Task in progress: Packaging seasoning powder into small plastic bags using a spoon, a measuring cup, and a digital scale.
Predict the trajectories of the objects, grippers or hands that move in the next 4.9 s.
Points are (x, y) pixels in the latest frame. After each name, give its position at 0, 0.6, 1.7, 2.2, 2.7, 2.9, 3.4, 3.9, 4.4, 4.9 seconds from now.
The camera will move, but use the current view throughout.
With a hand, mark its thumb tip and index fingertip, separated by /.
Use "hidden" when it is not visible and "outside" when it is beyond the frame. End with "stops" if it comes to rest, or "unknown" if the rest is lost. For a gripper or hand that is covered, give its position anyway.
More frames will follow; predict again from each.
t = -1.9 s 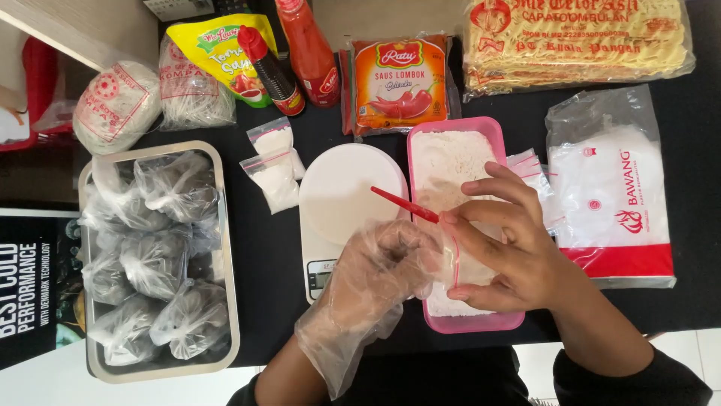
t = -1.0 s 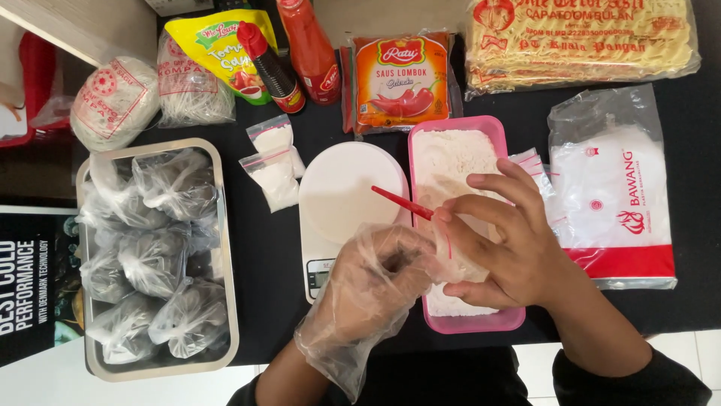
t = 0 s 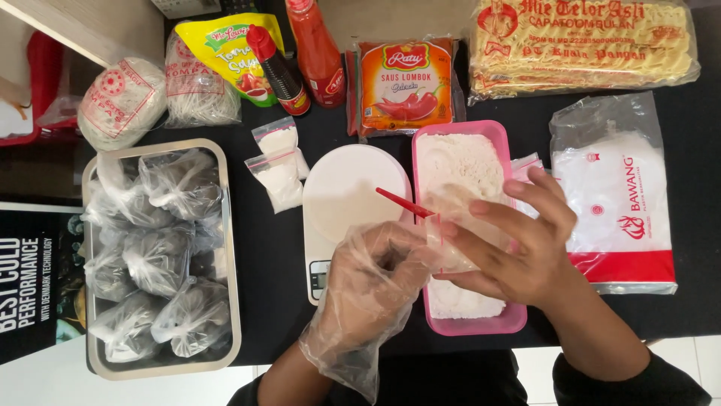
small clear zip bag: (456, 244) (470, 264) (465, 258) (459, 261) (464, 258) (465, 260) (474, 299) (487, 291) (490, 265) (496, 267)
left hand: (431, 254)/(431, 263) (427, 254)/(433, 250) (432, 251)/(436, 252) (430, 251)/(437, 254) (436, 255)/(442, 259) (441, 260)/(450, 262) (451, 272)/(465, 289) (455, 274)/(468, 277) (447, 283)/(478, 269) (462, 292)/(481, 267)
right hand: (440, 282)/(447, 228) (506, 256)/(505, 251) (475, 242)/(482, 249) (475, 249)/(477, 250) (479, 243)/(473, 254) (518, 247)/(486, 254) (496, 289)/(480, 282) (504, 270)/(471, 273) (481, 309)/(454, 229) (475, 297)/(456, 239)

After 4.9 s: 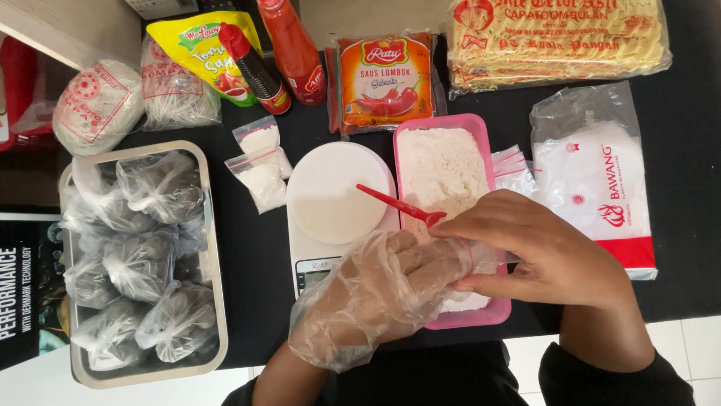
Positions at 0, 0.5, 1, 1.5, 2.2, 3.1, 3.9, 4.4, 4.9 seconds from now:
red plastic spoon: (401, 205) (401, 205) (415, 211) (417, 195) (392, 168) (393, 183) (391, 187) (382, 187) (400, 188)
small clear zip bag: (478, 258) (468, 220) (499, 193) (516, 176) (515, 175) (500, 186) (496, 187) (491, 189) (482, 200)
left hand: (446, 284)/(463, 259) (399, 229)/(379, 217) (401, 198)/(413, 199) (388, 202)/(394, 204) (352, 182)/(363, 177) (345, 172)/(361, 174) (343, 174)/(361, 178) (332, 174)/(350, 177) (356, 180)/(374, 184)
right hand: (458, 289)/(438, 232) (462, 251)/(458, 196) (483, 227)/(490, 162) (503, 200)/(513, 142) (485, 202)/(507, 143) (473, 220)/(477, 159) (468, 217)/(474, 157) (464, 219)/(470, 158) (450, 229)/(454, 171)

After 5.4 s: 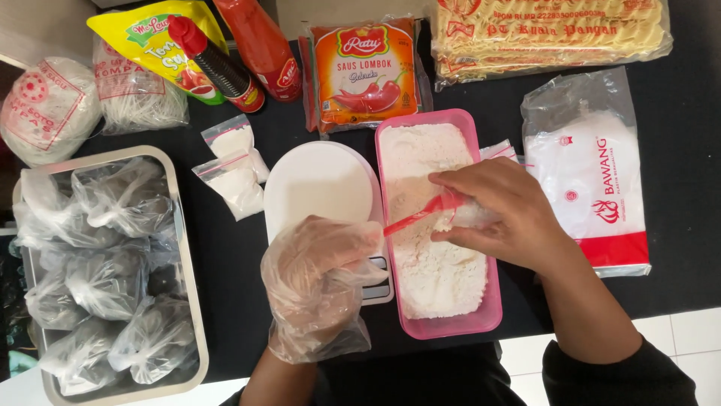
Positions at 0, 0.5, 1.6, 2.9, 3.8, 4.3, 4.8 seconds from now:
red plastic spoon: (404, 222) (368, 212) (380, 236) (378, 216) stops
small clear zip bag: (470, 213) (468, 200) (465, 196) (468, 186) (470, 209) (420, 207) (432, 194)
left hand: (357, 258)/(374, 236) (302, 278)/(310, 231) (340, 235)/(360, 242) (401, 261)/(435, 221) (427, 239)/(421, 211) (398, 244)/(400, 229) (408, 243)/(410, 234)
right hand: (434, 240)/(438, 180) (440, 230)/(445, 166) (436, 245)/(445, 161) (443, 228)/(457, 138) (468, 281)/(506, 162) (477, 172)/(488, 165) (459, 170)/(456, 160)

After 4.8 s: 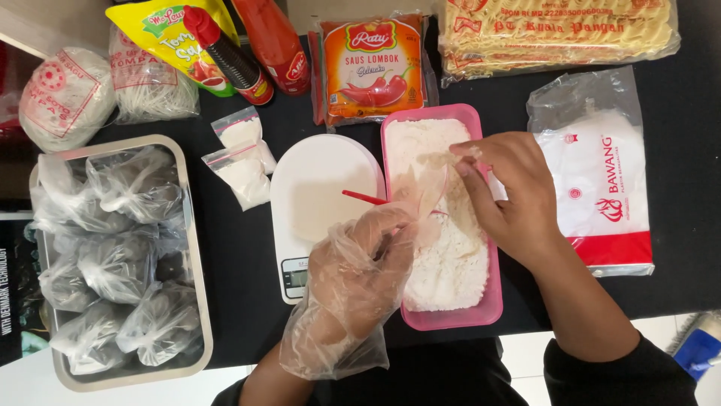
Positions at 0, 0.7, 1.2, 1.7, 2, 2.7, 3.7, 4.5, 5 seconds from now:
small clear zip bag: (435, 186) (441, 192) (429, 185) (423, 184) (441, 192) (449, 207) (456, 226) (457, 227) (457, 216)
left hand: (409, 232)/(412, 225) (418, 236)/(417, 218) (425, 222)/(412, 227) (406, 222)/(409, 213) (442, 227)/(429, 235) (407, 231)/(412, 206) (389, 246)/(413, 232) (403, 247)/(428, 235) (429, 238)/(427, 236)
right hand: (462, 164)/(459, 153) (417, 234)/(453, 150) (483, 228)/(462, 151) (460, 199)/(458, 149) (422, 243)/(446, 154) (433, 245)/(440, 171) (443, 258)/(431, 184) (442, 260)/(431, 188) (442, 236)/(434, 180)

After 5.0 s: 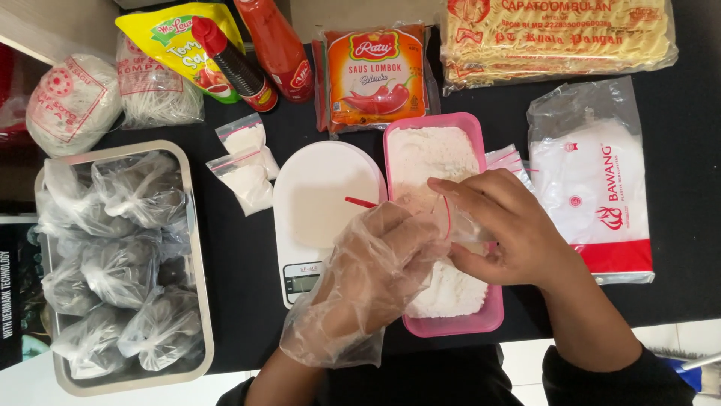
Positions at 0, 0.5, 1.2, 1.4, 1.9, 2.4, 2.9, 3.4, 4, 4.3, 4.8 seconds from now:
red plastic spoon: (371, 205) (371, 205) (371, 205) (371, 205) (371, 205) (371, 205) (371, 205) (398, 216) (397, 206) (377, 198) (378, 199)
small clear zip bag: (460, 223) (457, 232) (459, 230) (457, 224) (465, 234) (467, 229) (473, 216) (490, 207) (487, 201) stops
left hand: (433, 245)/(431, 242) (442, 248)/(440, 248) (439, 245)/(444, 239) (431, 247)/(439, 231) (431, 261)/(444, 238) (435, 252)/(440, 238) (384, 221)/(384, 202) (381, 201)/(375, 196) (364, 211)/(377, 187) (341, 180)/(351, 187) (339, 181)/(353, 192)
right hand: (445, 243)/(437, 187) (434, 250)/(427, 191) (451, 254)/(430, 197) (453, 247)/(433, 189) (438, 282)/(437, 187) (448, 255)/(439, 199) (447, 243)/(451, 179) (456, 240)/(468, 173) (461, 228)/(468, 168) stops

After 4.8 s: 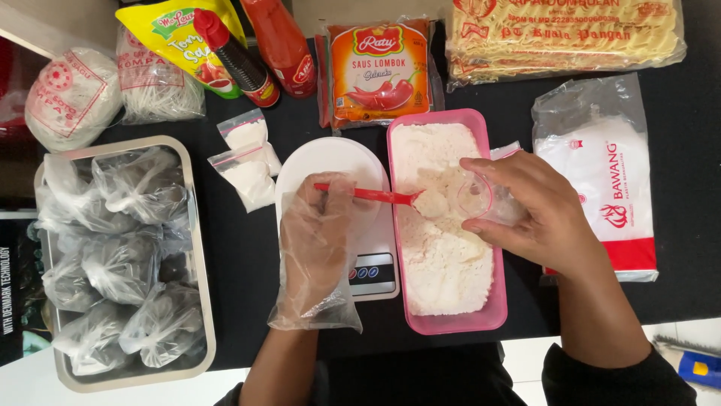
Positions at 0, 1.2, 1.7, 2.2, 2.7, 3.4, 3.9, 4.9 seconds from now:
red plastic spoon: (382, 196) (374, 197) (348, 193) (397, 221) (409, 236) (390, 239) (382, 226) (381, 219)
small clear zip bag: (490, 198) (493, 198) (477, 207) (470, 216) (465, 217) (490, 196) stops
left hand: (344, 178)/(357, 189) (337, 175)/(348, 183) (294, 173)/(315, 177) (367, 219)/(381, 222) (354, 257)/(382, 241) (365, 225)/(372, 234) (349, 208)/(361, 214) (342, 201)/(357, 206)
right hand: (464, 225)/(470, 168) (465, 226)/(470, 169) (455, 234)/(453, 175) (440, 243)/(435, 183) (439, 248)/(441, 181) (473, 224)/(480, 158) (473, 227)/(478, 162) (470, 228)/(477, 163)

